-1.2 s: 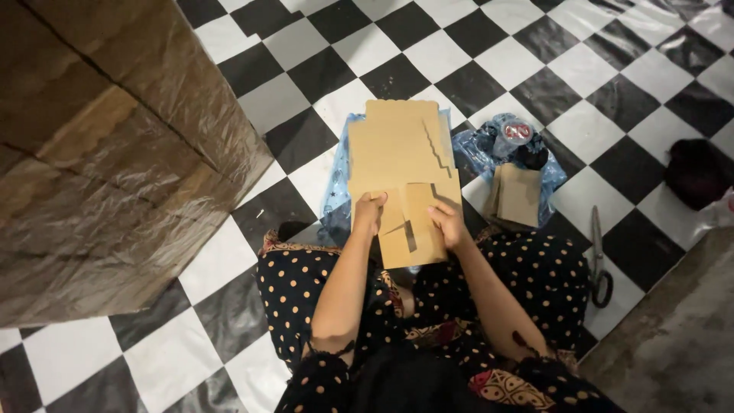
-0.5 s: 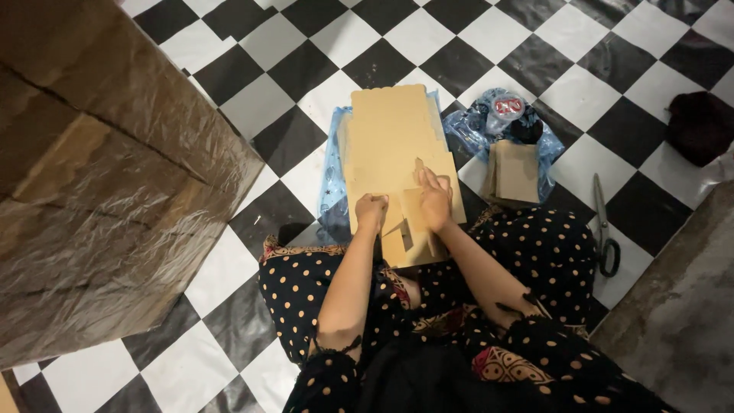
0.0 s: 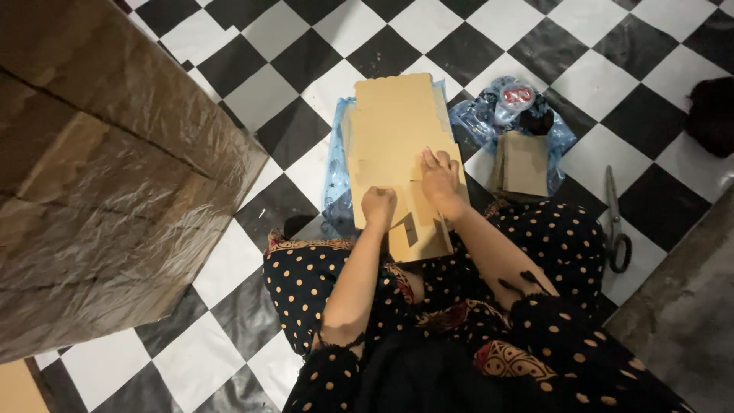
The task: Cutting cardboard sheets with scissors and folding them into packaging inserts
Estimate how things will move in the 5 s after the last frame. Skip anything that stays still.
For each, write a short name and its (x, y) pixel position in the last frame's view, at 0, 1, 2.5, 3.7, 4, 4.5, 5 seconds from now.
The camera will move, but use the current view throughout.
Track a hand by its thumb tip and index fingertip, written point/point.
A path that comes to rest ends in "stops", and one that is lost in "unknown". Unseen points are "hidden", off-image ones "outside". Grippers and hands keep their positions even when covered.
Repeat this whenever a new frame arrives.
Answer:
die-cut tan cardboard sheet with flaps: (407, 176) (405, 175) (409, 196) stops
left hand: (391, 192)/(384, 194) (391, 185)/(378, 163) (379, 175)/(364, 169) (381, 176)/(364, 167) (378, 178)/(364, 169) (377, 181)/(362, 173) (379, 181)/(358, 172)
right hand: (428, 172)/(419, 156) (427, 186)/(418, 168) (431, 167)/(436, 155) (419, 178)/(416, 153) (419, 173)/(413, 145) (416, 154)/(410, 136) (422, 186)/(414, 163)

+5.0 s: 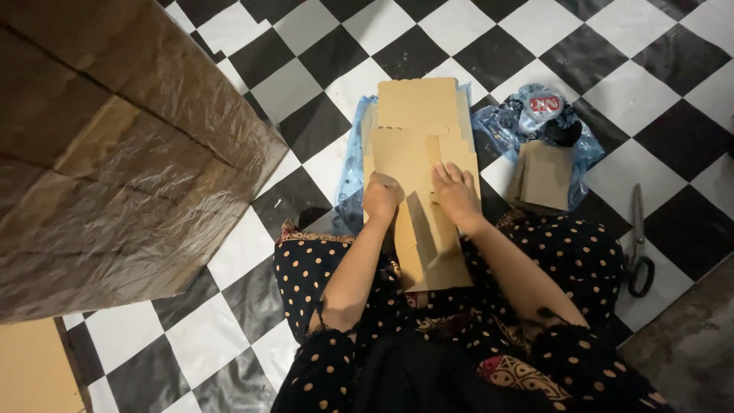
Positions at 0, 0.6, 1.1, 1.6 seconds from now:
left hand: (396, 186)/(375, 175) (396, 189)/(387, 168) (396, 182)/(387, 164) (394, 184)/(387, 145)

